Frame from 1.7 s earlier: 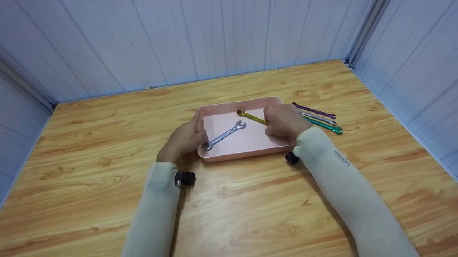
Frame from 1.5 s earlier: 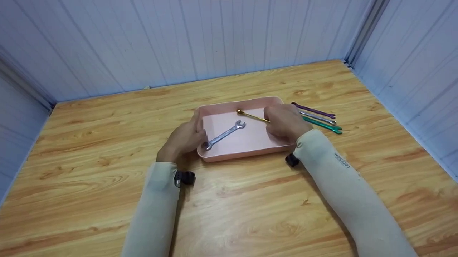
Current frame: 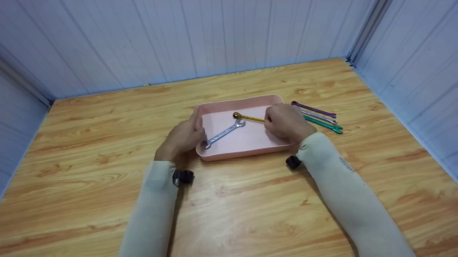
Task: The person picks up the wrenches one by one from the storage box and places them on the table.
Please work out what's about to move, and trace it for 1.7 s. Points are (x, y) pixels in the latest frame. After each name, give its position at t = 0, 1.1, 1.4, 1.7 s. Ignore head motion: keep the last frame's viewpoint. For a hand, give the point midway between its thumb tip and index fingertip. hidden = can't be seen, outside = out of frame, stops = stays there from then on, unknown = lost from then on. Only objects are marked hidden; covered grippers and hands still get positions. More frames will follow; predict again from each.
gold wrench: (258, 120) (258, 112) (259, 108) (258, 104)
right hand: (265, 121) (263, 117) (263, 113) (262, 109)

